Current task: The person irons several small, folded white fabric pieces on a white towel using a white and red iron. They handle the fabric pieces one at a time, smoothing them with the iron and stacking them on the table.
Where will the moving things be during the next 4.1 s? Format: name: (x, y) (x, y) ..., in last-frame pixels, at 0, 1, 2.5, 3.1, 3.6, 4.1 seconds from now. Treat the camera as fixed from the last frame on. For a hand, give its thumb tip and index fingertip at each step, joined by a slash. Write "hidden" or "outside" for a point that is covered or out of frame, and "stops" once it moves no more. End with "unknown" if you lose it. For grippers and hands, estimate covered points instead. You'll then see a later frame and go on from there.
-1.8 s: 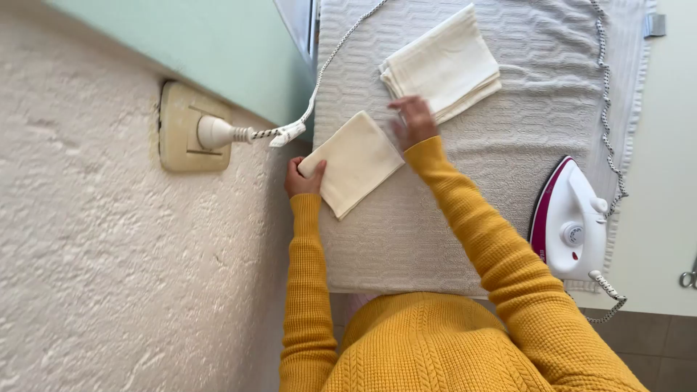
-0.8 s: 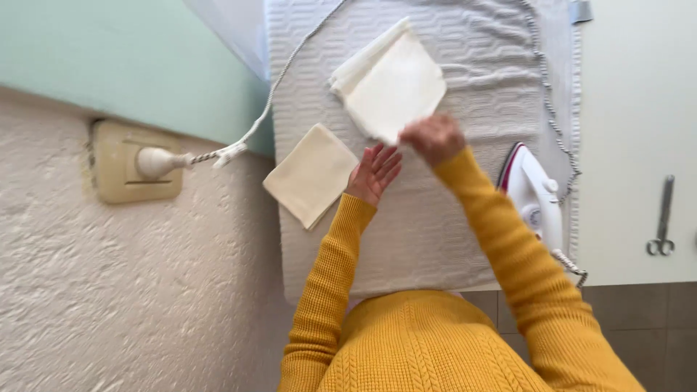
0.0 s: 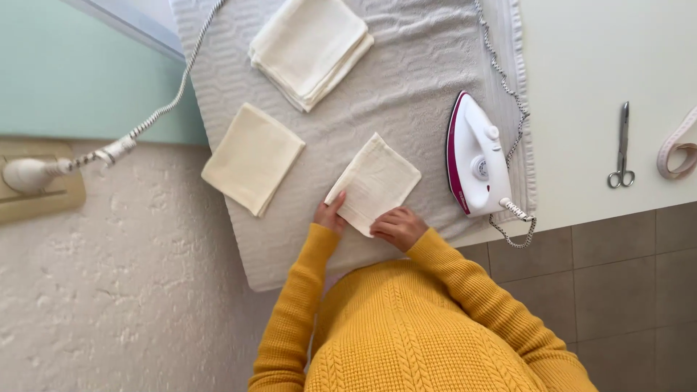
white and red iron: (477, 156) (399, 178) (366, 198) (356, 213) (355, 223) (347, 232)
left hand: (342, 191)/(348, 183) (346, 175)/(336, 178) (329, 197)/(323, 200) (317, 221)/(310, 215) (305, 239)/(301, 225) (306, 238)/(289, 219)
right hand: (376, 237)/(373, 230) (395, 185)/(416, 168) (362, 211)/(386, 197) (354, 226)/(375, 209) (353, 234)/(372, 216) (345, 241)/(366, 223)

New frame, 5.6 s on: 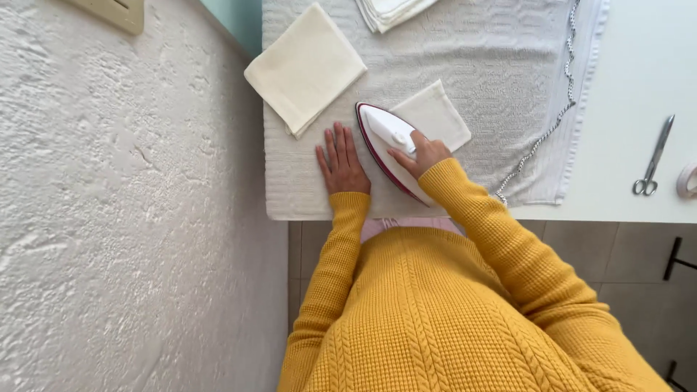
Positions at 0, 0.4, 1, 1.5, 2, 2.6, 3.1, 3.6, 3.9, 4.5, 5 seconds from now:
white and red iron: (392, 145) (399, 157) (389, 143) (396, 142) (402, 143) (407, 147) (415, 136) (415, 135) (415, 135) (410, 124) (417, 119)
left hand: (351, 161)/(344, 131) (350, 160)/(345, 131) (369, 158)/(347, 133) (369, 158)/(348, 133) (370, 158)/(364, 133) (381, 159)/(365, 131) (387, 151)/(371, 123) (388, 150)/(371, 121) (384, 153)/(367, 124) (390, 148)/(375, 119) (391, 145)/(377, 116)
right hand: (390, 154)/(414, 146) (396, 163)/(416, 148) (389, 149)/(414, 137) (394, 148)/(418, 141) (399, 148)/(425, 136) (406, 153)/(428, 142) (407, 137)/(429, 132) (406, 135)/(429, 131) (411, 135)/(433, 129) (407, 126)/(430, 124) (414, 122)/(437, 123)

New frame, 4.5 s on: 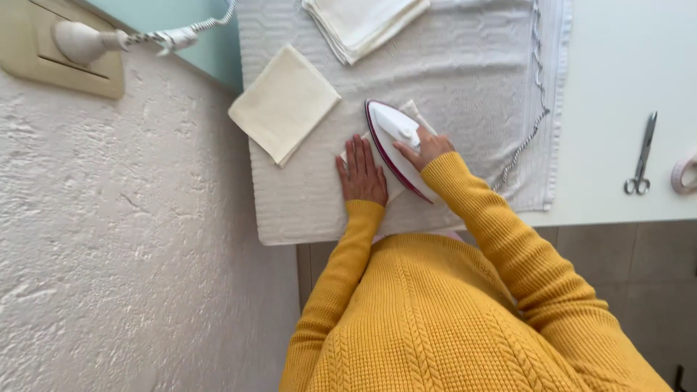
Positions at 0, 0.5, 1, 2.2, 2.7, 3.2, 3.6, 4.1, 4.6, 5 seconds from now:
white and red iron: (399, 143) (405, 138) (405, 136) (410, 127) (390, 147) (374, 164) (375, 161) (403, 143) (491, 113) (498, 105)
small folded white cloth: (390, 158) (390, 158) (390, 158) (390, 158) (390, 158) (390, 158) (390, 158) (390, 158) (402, 152) (405, 135)
left hand: (381, 168)/(363, 142) (381, 165)/(364, 139) (386, 158)/(368, 132) (385, 155)/(370, 128) (352, 183)/(330, 162) (352, 183)/(327, 162) (352, 183)/(329, 161) (351, 183)/(332, 159) (363, 160)/(347, 154) (363, 144)/(357, 142)
right hand: (395, 146)/(419, 140) (401, 142)/(425, 139) (404, 139)/(426, 132) (406, 130)/(432, 128) (386, 150)/(411, 141) (369, 171)/(395, 162) (372, 169)/(397, 159) (400, 146)/(422, 128) (476, 101)/(502, 75) (409, 107)/(407, 98)

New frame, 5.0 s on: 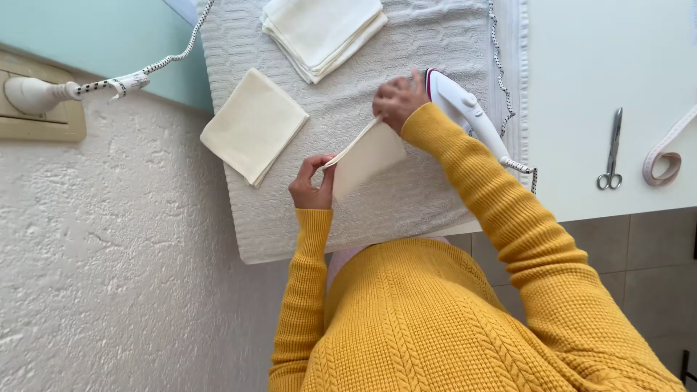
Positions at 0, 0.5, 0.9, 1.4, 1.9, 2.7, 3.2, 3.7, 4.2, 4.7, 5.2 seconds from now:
white and red iron: (463, 114) (463, 114) (456, 139) (407, 151) (398, 155) (377, 171) (366, 179) (356, 187) (354, 189) stops
small folded white cloth: (367, 157) (366, 170) (360, 180) stops
left hand: (334, 165)/(328, 162) (351, 210)/(361, 210) (387, 186)/(386, 159) (365, 184)/(352, 158) (334, 191)/(316, 168) (325, 193)/(305, 172) (325, 192)/(306, 172) (325, 192)/(302, 174) (323, 194)/(301, 175) (321, 197)/(305, 175) (318, 200)/(306, 176)
right hand: (380, 122)/(376, 114) (441, 143)/(442, 136) (452, 136)/(469, 141) (407, 158)/(431, 151) (400, 163)/(424, 148) (378, 179)/(400, 165) (368, 188)/(391, 174) (358, 198)/(381, 184) stops

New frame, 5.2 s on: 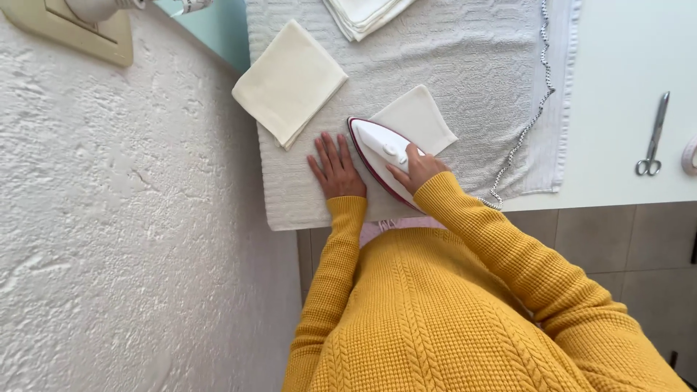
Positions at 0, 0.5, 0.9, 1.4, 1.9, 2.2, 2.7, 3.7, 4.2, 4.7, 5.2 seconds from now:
white and red iron: (386, 156) (390, 150) (397, 138) (417, 126) (423, 118) (434, 119) (477, 128) (526, 87) stops
small folded white cloth: (409, 128) (409, 128) (409, 128) (409, 128) (409, 128) (409, 128) (409, 128) (407, 123) (282, 66) (282, 73) (293, 70)
small folded white cloth: (364, 11) (364, 11) (364, 11) (364, 11) (364, 11) (364, 11) (364, 11) (364, 11) (364, 11) (364, 11) outside
left hand: (346, 162)/(338, 135) (346, 159)/(340, 131) (347, 160)/(351, 131) (348, 159)/(352, 129) (390, 145)/(372, 117) (389, 143)/(373, 115) (406, 125)/(393, 97) (384, 151)/(372, 144) (263, 100)/(242, 95) (259, 85)/(242, 78) (328, 72)/(308, 35)
right hand: (388, 167)/(413, 155) (392, 160)/(418, 148) (398, 147)/(423, 145) (417, 134)/(444, 125) (421, 126)/(447, 123) (432, 127)/(458, 120) (473, 132)/(496, 129) (426, 99)/(426, 93) (312, 46)/(316, 33) (305, 61)/(313, 46) (355, 18)/(356, 7)

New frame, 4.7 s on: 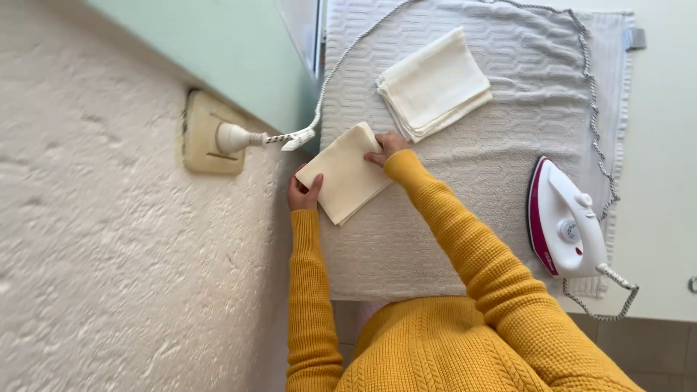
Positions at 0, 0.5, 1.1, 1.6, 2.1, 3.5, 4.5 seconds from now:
white and red iron: (565, 220) (565, 220) (565, 220) (546, 231) (563, 251) (490, 254) (476, 247)
small folded white cloth: (433, 82) (428, 82) (449, 117) (499, 189) (446, 244) stops
left hand: (322, 175)/(306, 165) (385, 175)/(373, 146) (410, 168)/(417, 161) (494, 195)/(491, 181) (405, 240)/(392, 230) (451, 215)/(441, 214) (441, 225)/(431, 222)
right hand: (364, 159)/(372, 145) (413, 130)/(415, 121) (453, 166)/(458, 167) (548, 230)/(570, 225) (564, 256)/(578, 252) (491, 268)/(510, 261) (478, 260)/(497, 255)

